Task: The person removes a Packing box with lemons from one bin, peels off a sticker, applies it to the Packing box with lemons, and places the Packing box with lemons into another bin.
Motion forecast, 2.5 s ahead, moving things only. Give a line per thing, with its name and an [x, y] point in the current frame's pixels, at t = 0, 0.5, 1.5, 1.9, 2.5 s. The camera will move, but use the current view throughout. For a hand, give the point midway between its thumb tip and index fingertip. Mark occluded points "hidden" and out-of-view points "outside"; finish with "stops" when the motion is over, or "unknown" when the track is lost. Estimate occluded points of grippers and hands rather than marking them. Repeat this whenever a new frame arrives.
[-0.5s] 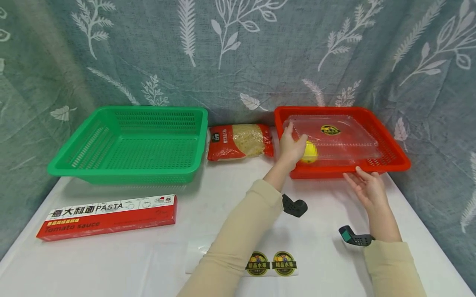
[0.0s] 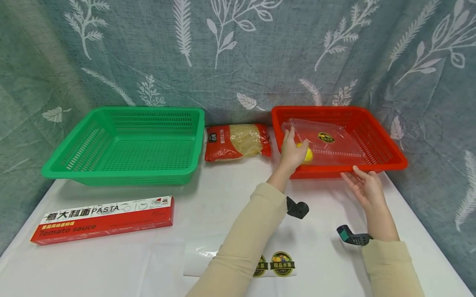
left hand: [289, 132] [292, 136] [301, 148] [299, 148] [299, 138]

